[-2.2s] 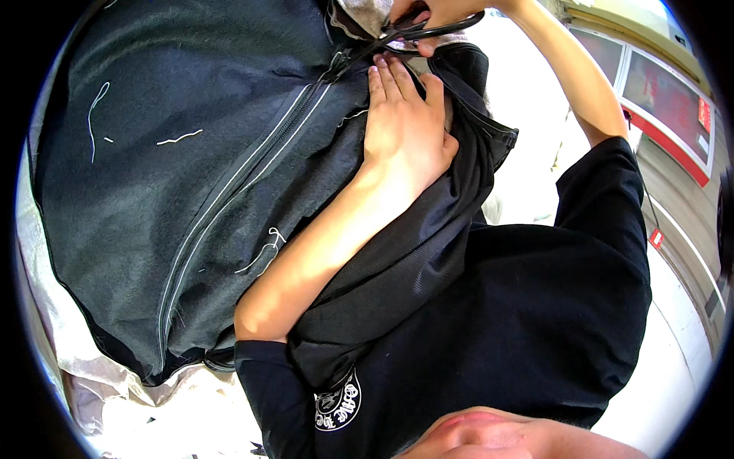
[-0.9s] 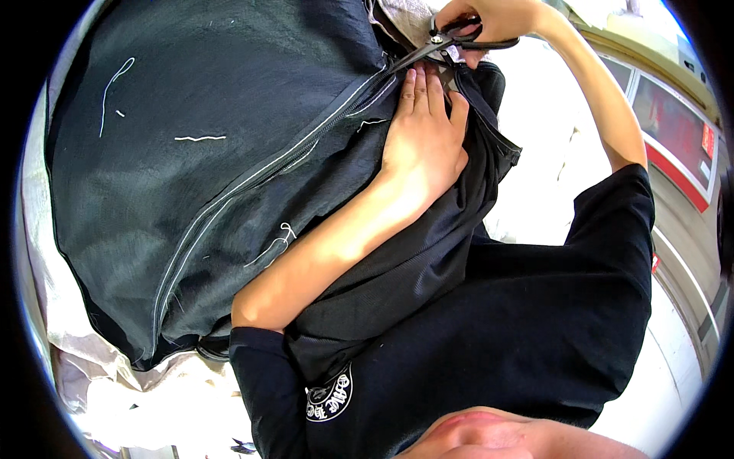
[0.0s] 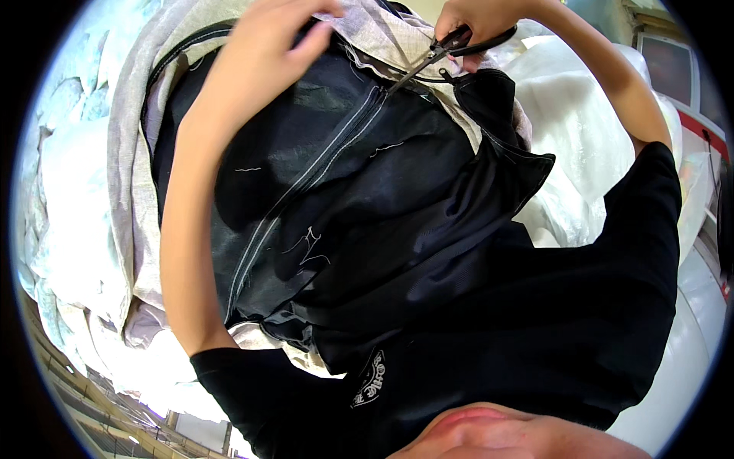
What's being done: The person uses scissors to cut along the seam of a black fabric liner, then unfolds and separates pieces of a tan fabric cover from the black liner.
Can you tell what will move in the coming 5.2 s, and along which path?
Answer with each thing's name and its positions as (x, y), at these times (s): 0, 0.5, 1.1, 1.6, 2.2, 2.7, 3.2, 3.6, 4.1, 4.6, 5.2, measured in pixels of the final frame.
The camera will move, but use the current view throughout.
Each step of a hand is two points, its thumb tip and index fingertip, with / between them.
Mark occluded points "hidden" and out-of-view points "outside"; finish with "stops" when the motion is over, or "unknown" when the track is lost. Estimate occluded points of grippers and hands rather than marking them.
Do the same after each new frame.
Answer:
black-handled scissors: (439, 53) (436, 56) (465, 51) (448, 57) (429, 55) (410, 62) (432, 48) (423, 47) (431, 46) (436, 39) (422, 43)
black fabric liner with tan cover: (321, 184) (322, 176) (327, 167) (326, 167) (322, 164) (311, 177) (315, 173) stops
left hand: (335, 21)/(327, 16) (378, 64)/(388, 56) (377, 64)/(381, 56) (366, 63)/(373, 57) (384, 38)/(381, 34) (389, 33)/(400, 33) (393, 30)/(389, 25) (393, 28)/(394, 26) (399, 32)/(392, 22) unknown
right hand: (467, 66)/(469, 52) (470, 79)/(462, 57) (504, 75)/(475, 48) (486, 85)/(466, 42) (475, 72)/(469, 42) (438, 73)/(434, 37) (471, 55)/(441, 24) (452, 47)/(422, 23) (454, 59)/(434, 39) (466, 58)/(447, 39) (452, 55)/(429, 30)

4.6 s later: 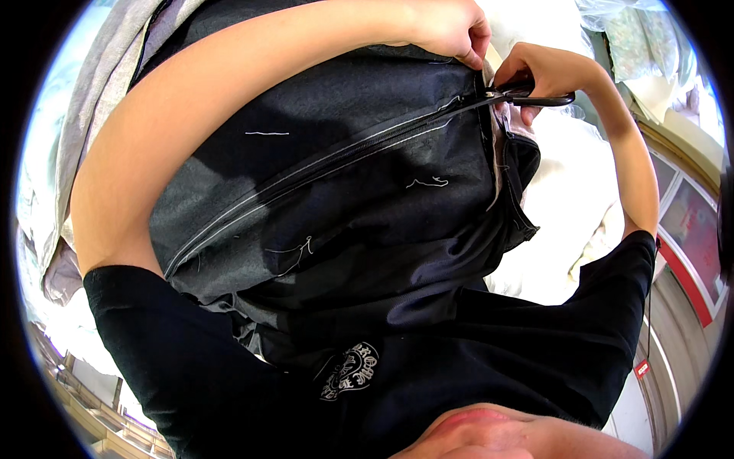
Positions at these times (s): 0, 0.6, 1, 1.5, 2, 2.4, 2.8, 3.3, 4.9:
black-handled scissors: (499, 96) (483, 91) (483, 89) (494, 87) (479, 106) (484, 103) (479, 98) (457, 112) (434, 120)
black fabric liner with tan cover: (327, 166) (325, 165) (319, 155) (295, 160) (304, 163) (307, 164) (312, 166) (300, 177) (288, 169)
right hand: (520, 131)/(504, 99) (506, 119)/(493, 82) (506, 120)/(493, 90) (511, 111)/(506, 102) (498, 130)/(487, 116) (503, 136)/(491, 102) (492, 111)/(475, 82) (485, 125)/(466, 103) (458, 127)/(439, 106)

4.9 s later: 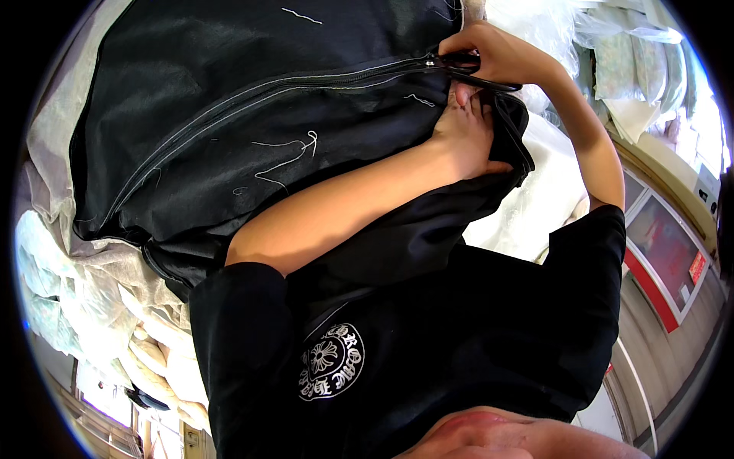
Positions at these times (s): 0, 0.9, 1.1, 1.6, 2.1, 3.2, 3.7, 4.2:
black-handled scissors: (438, 63) (443, 55) (420, 54) (437, 37) (414, 60) (434, 56) (419, 62) (419, 65)
left hand: (506, 165)/(482, 93) (507, 163)/(483, 93) (502, 149)/(486, 92) (486, 94)/(484, 54) (495, 116)/(473, 65) (500, 115)/(496, 74) (495, 109)/(497, 85) (491, 107)/(495, 82)
right hand: (460, 72)/(445, 51) (452, 82)/(457, 48) (432, 86)/(448, 55) (449, 63)/(460, 38) (420, 82)/(420, 57) (449, 65)/(435, 43) (432, 62)/(421, 42) (437, 69)/(421, 46)

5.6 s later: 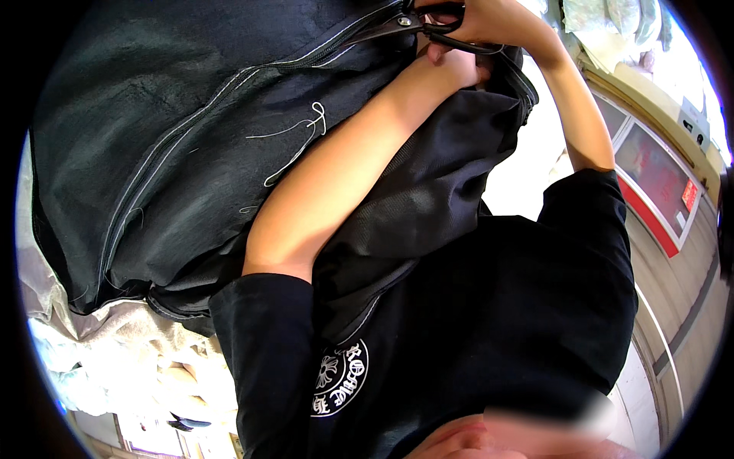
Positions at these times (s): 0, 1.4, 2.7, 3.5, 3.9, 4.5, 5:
black-handled scissors: (409, 23) (407, 4) (435, 61) (430, 54) (408, 59) stops
black fabric liner with tan cover: (235, 103) (211, 91) (251, 131) (241, 136) (238, 137) (229, 150) (233, 152)
left hand: (491, 55)/(490, 27) (473, 117)/(467, 76) (352, 174)/(364, 155) (353, 177)/(366, 165) (347, 180)/(368, 162) (347, 179)/(368, 160) (341, 188)/(376, 151)
right hand: (432, 37)/(422, 12) (426, 32)/(428, 14) (461, 107)/(459, 59) (460, 102)/(426, 52) (442, 109)/(413, 58) (435, 90)/(419, 46) (440, 97)/(431, 51)

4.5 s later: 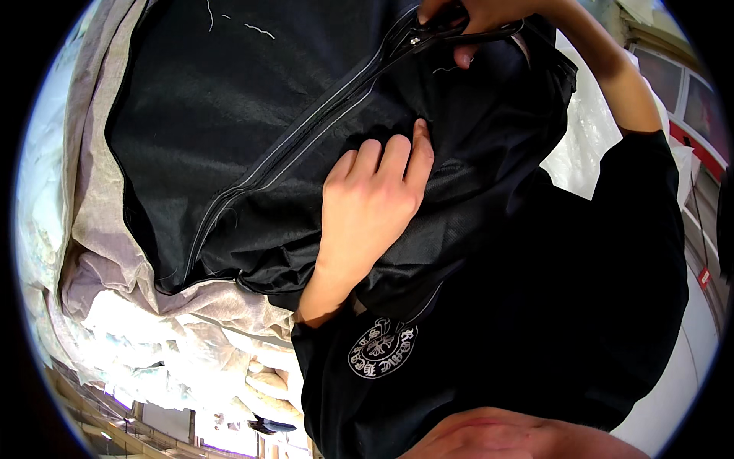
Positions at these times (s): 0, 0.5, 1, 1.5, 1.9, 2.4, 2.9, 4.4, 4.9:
black-handled scissors: (422, 40) (424, 41) (406, 49) (401, 55) (389, 57) (395, 29) outside (395, 26) (400, 28)
black fabric liner with tan cover: (298, 138) (302, 138) (301, 139) (301, 142) (301, 143) (299, 142) (282, 115) (298, 108) (294, 122)
left hand: (401, 150)/(414, 130) (398, 159)/(420, 122) (401, 153)/(415, 129) (401, 157)/(414, 127) (402, 156)/(416, 122) (484, 146)/(457, 82) (455, 32)/outside (491, 12)/outside (485, 22)/(447, 14)
right hand: (458, 61)/(435, 30) (462, 65)/(446, 31) (449, 78)/(446, 41) (446, 81)/(440, 35) (430, 82)/(424, 49) (425, 52)/(416, 34) (449, 4)/outside (428, 35)/(411, 35) (415, 28)/(396, 16)

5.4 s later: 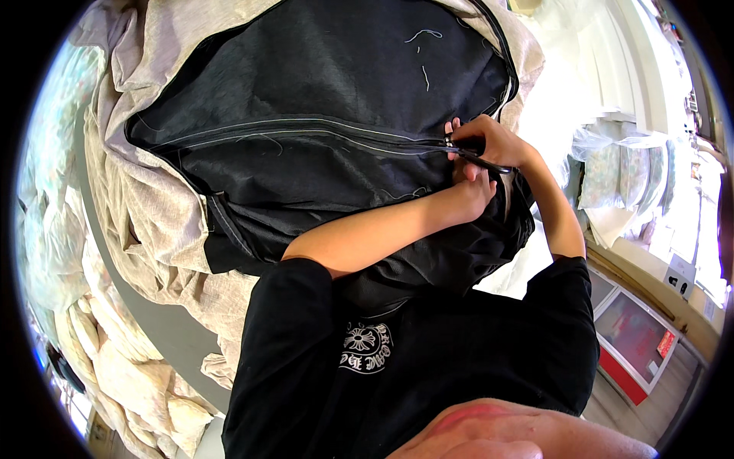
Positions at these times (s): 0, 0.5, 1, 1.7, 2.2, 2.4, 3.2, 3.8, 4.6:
black-handled scissors: (454, 148) (414, 145) (436, 143) (387, 145) (425, 114) (440, 115) (431, 143) (414, 147) (427, 165)
black fabric liner with tan cover: (330, 140) (331, 142) (330, 137) (333, 134) (326, 131) (319, 135) (320, 152) (320, 154) (305, 161)
left hand: (497, 185)/(477, 170) (486, 182)/(480, 164) (498, 183)/(483, 163) (491, 180)/(485, 166) (473, 197)/(467, 168) (436, 205)/(449, 165) (402, 185)/(388, 144) (390, 198)/(397, 188) (408, 204)/(411, 204)
right hand: (463, 161)/(455, 146) (429, 181)/(441, 150) (449, 158)/(442, 131) (390, 180)/(417, 147) (434, 134)/(449, 121) (449, 127)/(457, 127) (438, 171)/(453, 146) (415, 178)/(437, 158) (428, 200)/(444, 175)

